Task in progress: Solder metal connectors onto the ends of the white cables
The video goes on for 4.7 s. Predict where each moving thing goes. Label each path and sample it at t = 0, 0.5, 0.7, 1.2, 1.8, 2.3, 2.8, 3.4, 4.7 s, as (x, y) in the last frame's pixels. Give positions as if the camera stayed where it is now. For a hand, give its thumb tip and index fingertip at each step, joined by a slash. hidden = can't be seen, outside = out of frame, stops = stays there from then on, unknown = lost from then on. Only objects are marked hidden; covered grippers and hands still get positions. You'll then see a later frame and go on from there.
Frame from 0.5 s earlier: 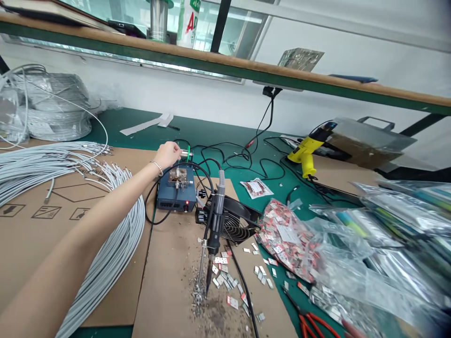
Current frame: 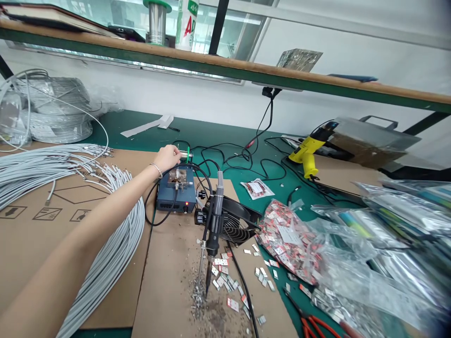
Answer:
left hand: (183, 154)/(179, 158) (181, 158)/(179, 161) (181, 158)/(179, 161) (181, 161)/(179, 164) (182, 162)/(178, 164) stops

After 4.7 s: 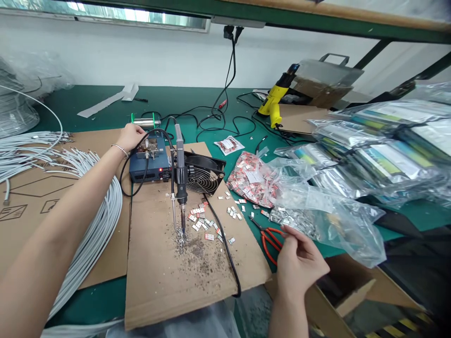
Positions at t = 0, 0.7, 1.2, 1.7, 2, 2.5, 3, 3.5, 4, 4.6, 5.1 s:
white cable: hidden hidden hidden (72, 185) (59, 208) (213, 331) outside outside (144, 297) (151, 280) (153, 282)
small metal connector with orange end: hidden hidden hidden hidden hidden hidden hidden (211, 242) (208, 238) (190, 240) (189, 236)
left hand: (148, 136)/(144, 140) (149, 135)/(145, 141) (101, 177)/(82, 193) (89, 187)/(84, 190) (75, 241)/(87, 220) outside outside outside (176, 253)/(178, 251) (182, 247)/(179, 244) (183, 246)/(180, 243)
right hand: (289, 235)/(285, 227) (289, 234)/(285, 226) (286, 237)/(286, 225) (284, 238)/(282, 228) (289, 245)/(286, 236) (229, 330)/(228, 325) outside (217, 243)/(216, 242) (209, 238)/(213, 235) (188, 241)/(185, 238) (186, 239)/(187, 235)

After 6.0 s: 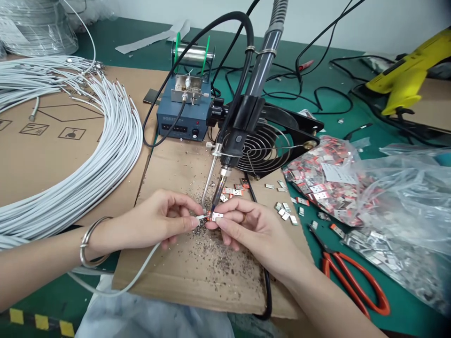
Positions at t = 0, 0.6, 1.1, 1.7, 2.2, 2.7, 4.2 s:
white cable: (151, 255) (151, 254) (151, 252) (144, 256) (141, 267) stops
left hand: (202, 222)/(200, 220) (203, 223)/(201, 220) (201, 223)/(197, 220) (204, 220)/(193, 222) (193, 220)/(193, 223) (193, 221)/(194, 224) (195, 224)/(194, 226)

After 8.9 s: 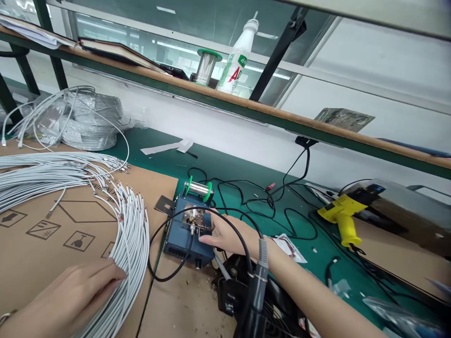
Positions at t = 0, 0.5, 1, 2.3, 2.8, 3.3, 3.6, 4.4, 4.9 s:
right hand: (203, 238)/(203, 216) (199, 239)/(200, 213) (201, 238)/(206, 224) (210, 228)/(211, 229) (208, 229)/(211, 233) (209, 229)/(209, 229) (211, 229)/(211, 231) (210, 231)/(210, 228) (211, 226)/(208, 230)

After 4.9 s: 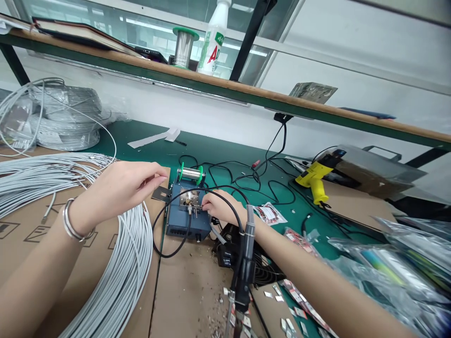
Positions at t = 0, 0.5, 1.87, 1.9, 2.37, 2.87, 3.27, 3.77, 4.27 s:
left hand: (161, 179)/(162, 179) (158, 177)/(157, 177) (158, 177)/(156, 176) (158, 177)/(156, 176) (157, 176)/(156, 176) (157, 177)/(156, 176) (157, 178)/(156, 177) (157, 176)/(155, 176) (153, 178)/(151, 177)
right hand: (207, 205)/(204, 209) (206, 206)/(205, 209) (193, 218)/(199, 200) (194, 218)/(199, 200) (196, 217)/(202, 200) (196, 217)/(200, 201) (194, 218)/(201, 201) (194, 217)/(201, 203) (195, 214)/(198, 201)

